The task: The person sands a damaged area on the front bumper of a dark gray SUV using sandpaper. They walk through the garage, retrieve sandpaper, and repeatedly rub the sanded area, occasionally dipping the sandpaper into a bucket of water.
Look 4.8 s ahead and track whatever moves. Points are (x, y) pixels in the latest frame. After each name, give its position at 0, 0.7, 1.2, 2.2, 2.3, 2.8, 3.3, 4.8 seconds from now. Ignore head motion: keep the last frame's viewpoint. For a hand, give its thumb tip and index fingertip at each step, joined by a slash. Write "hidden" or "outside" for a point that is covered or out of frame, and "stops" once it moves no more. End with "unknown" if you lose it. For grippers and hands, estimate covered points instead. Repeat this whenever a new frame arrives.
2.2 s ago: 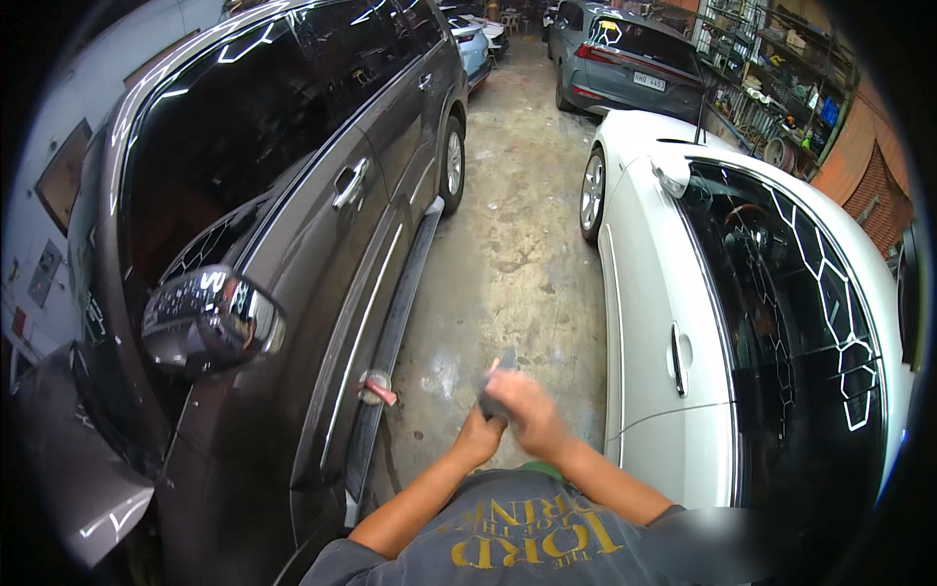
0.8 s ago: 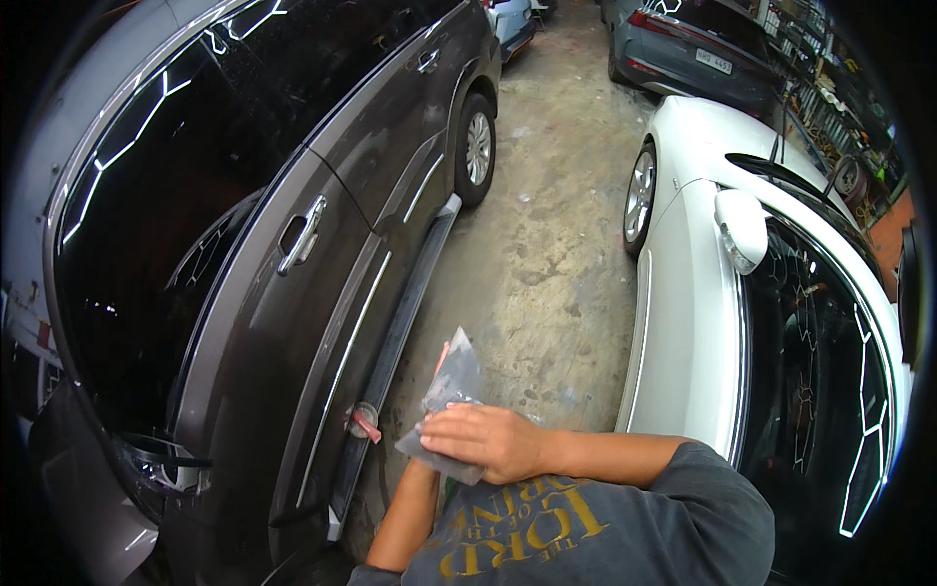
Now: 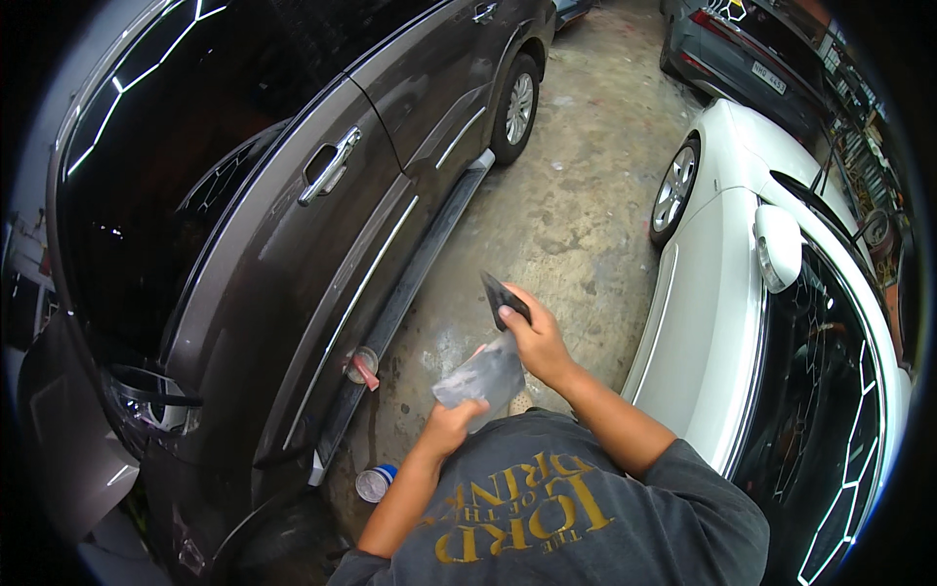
metal putty spreader: (480, 378) hidden hidden hidden hidden hidden (503, 361) (481, 362)
metal putty spreader: (505, 300) (521, 305) (531, 307) (551, 359) (552, 369) (582, 339) (570, 334) (523, 351)
left hand: (473, 387)/(473, 355) (448, 385)/(453, 352) (469, 386)/(465, 354) (521, 396)/(507, 405) (516, 381)/(503, 394) (527, 362)/(511, 327) (482, 344)/(482, 327) (489, 361)/(483, 336)
right hand: (503, 319)/(498, 292) (514, 398)/(482, 369) (536, 279)/(540, 258) (568, 340)/(559, 338) (567, 349)/(561, 348) (599, 321)/(593, 322) (567, 315)/(560, 314) (523, 331)/(518, 331)

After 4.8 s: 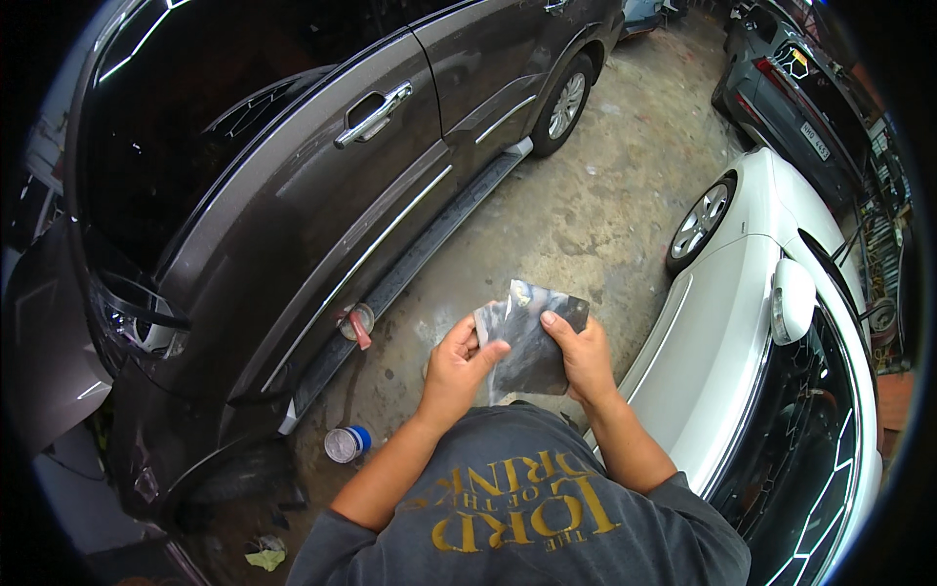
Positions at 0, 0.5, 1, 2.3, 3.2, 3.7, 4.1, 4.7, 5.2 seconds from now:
metal putty spreader: (493, 340) (487, 370) hidden (465, 329) (515, 332) (546, 300) (548, 310) (482, 306) (488, 361)
metal putty spreader: (539, 337) (538, 331) (488, 330) (464, 350) (487, 367) (501, 376) (468, 366) (523, 369) (544, 355)
left hand: (503, 340)/(500, 313) (486, 347)/(474, 305) (489, 357)/(496, 347) (471, 369)/(463, 313) (498, 358)/(476, 310) (480, 383)/(491, 363) (440, 362)/(455, 353) (485, 341)/(481, 321) (482, 392)/(474, 402)
right hand: (543, 317)/(537, 316) (552, 304)/(538, 303) (537, 311)/(523, 302) (494, 364)/(470, 339) (520, 345)/(508, 318) (555, 310)/(546, 286) (561, 325)/(557, 292) (532, 337)/(535, 310) (550, 336)/(549, 327)

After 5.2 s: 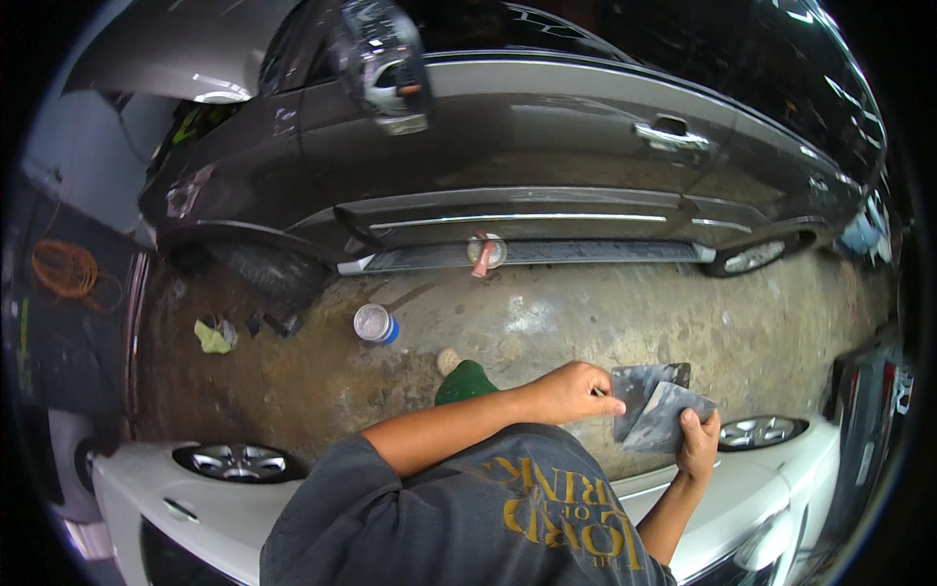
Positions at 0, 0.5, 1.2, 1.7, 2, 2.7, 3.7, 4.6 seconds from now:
metal putty spreader: (641, 390) (454, 387) (302, 366) (307, 376) (353, 368) (358, 363) (361, 363) (347, 313)
metal putty spreader: (668, 419) (486, 350) (307, 321) (369, 312) (375, 322) (384, 328) (395, 323) (341, 302)
left hand: (619, 407)/(597, 407) (387, 385)/(383, 378) (285, 376)/(297, 377) (307, 378)/(308, 379) (348, 370)/(352, 375) (352, 365)/(357, 368) (356, 365)/(360, 370) (337, 319)/(348, 318)
right hand: (688, 410)/(685, 404) (495, 350)/(506, 346) (298, 316)/(309, 316) (366, 308)/(369, 303) (372, 319)/(375, 316) (379, 321)/(383, 321) (395, 326)/(393, 321) (340, 295)/(342, 292)

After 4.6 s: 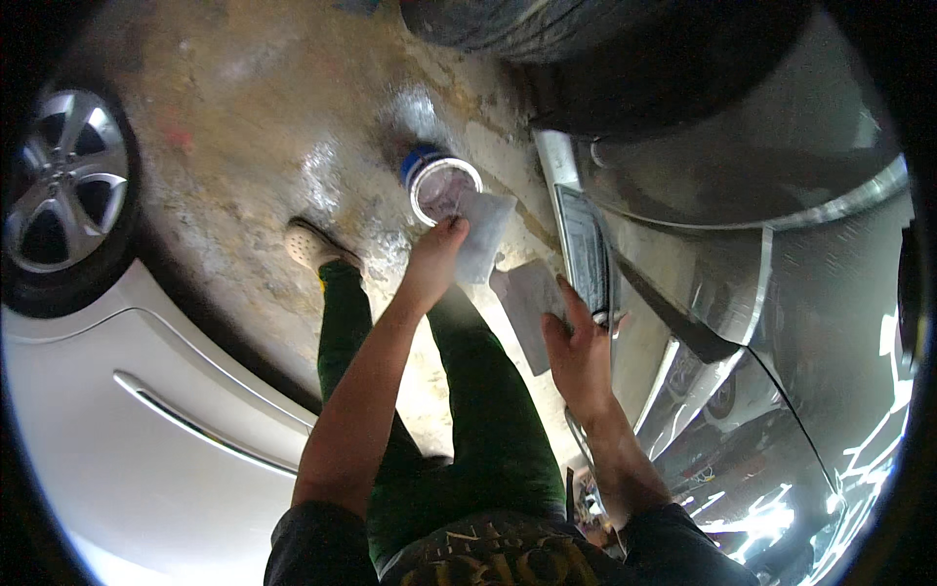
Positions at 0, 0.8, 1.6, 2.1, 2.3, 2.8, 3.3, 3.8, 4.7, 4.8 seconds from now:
metal putty spreader: (480, 237) hidden hidden hidden hidden (292, 541) (371, 387) (381, 407) (376, 380) (373, 353)
metal putty spreader: (530, 312) hidden hidden hidden hidden (545, 399) (457, 205) (444, 197) (468, 233) (491, 265)

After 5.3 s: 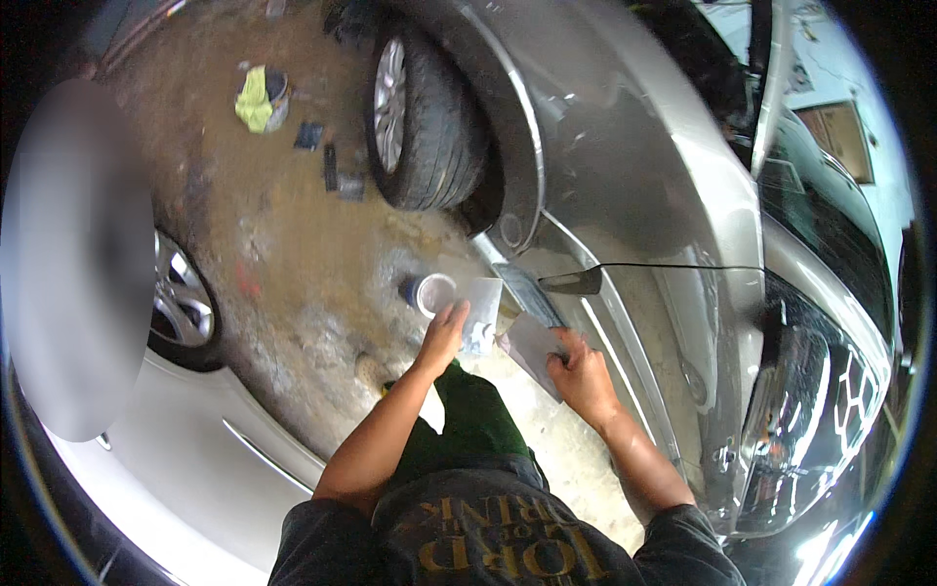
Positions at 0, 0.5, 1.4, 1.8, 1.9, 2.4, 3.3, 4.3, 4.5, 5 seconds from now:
metal putty spreader: (473, 316) (467, 309) (450, 424) (470, 411) (463, 423) (447, 430) (466, 445) (463, 391) (395, 406) (407, 441)
metal putty spreader: (533, 352) (574, 379) (580, 411) (523, 465) (504, 470) (533, 456) (547, 469) (473, 476) (521, 429) (564, 410)
left hand: (461, 302)/(462, 305) (450, 304)/(456, 283) (425, 447)/(419, 399) (453, 453)/(434, 410) (450, 464)/(423, 411) (427, 447)/(413, 404) (455, 472)/(424, 423) (440, 418)/(409, 339) (374, 428)/(360, 348) (401, 447)/(391, 379)
right hand: (553, 358)/(555, 334) (601, 413)/(616, 400) (582, 437)/(563, 425) (528, 493)/(494, 493) (525, 487)/(490, 488) (524, 471)/(509, 489) (536, 466)/(547, 478) (504, 485)/(486, 461) (545, 450)/(536, 430) (567, 434)/(573, 410)

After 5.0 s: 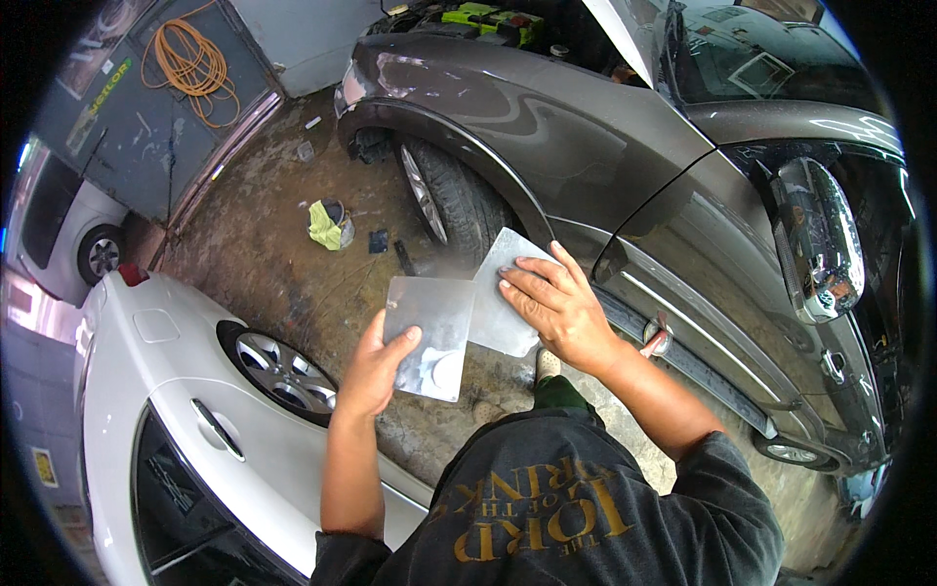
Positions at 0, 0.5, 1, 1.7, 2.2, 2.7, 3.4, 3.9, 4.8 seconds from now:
metal putty spreader: (427, 337) (438, 325) (437, 315) (455, 341) (430, 306) (491, 325) (577, 383) (578, 428) (560, 405)
metal putty spreader: (508, 292) (540, 286) (496, 351) (527, 345) (569, 329) (562, 360) (569, 340) (569, 405) (538, 368)
red hardener tube: (653, 344) (653, 344) (653, 344) (653, 344) (653, 344) (653, 344) (653, 344) (653, 344) (630, 363)
left hand: (417, 330)/(415, 306) (418, 331)/(418, 312) (429, 329)/(424, 315) (437, 341)/(436, 327) (409, 312)/(412, 301) (475, 331)/(472, 319) (567, 382)/(566, 377) (573, 428)/(567, 431) (552, 410)/(547, 400)
right hand: (532, 316)/(506, 285) (563, 310)/(540, 281) (513, 385)/(478, 375) (547, 373)/(513, 352) (578, 353)/(578, 310) (575, 385)/(544, 352) (605, 342)/(577, 353) (659, 352)/(656, 344) (627, 366)/(616, 368)

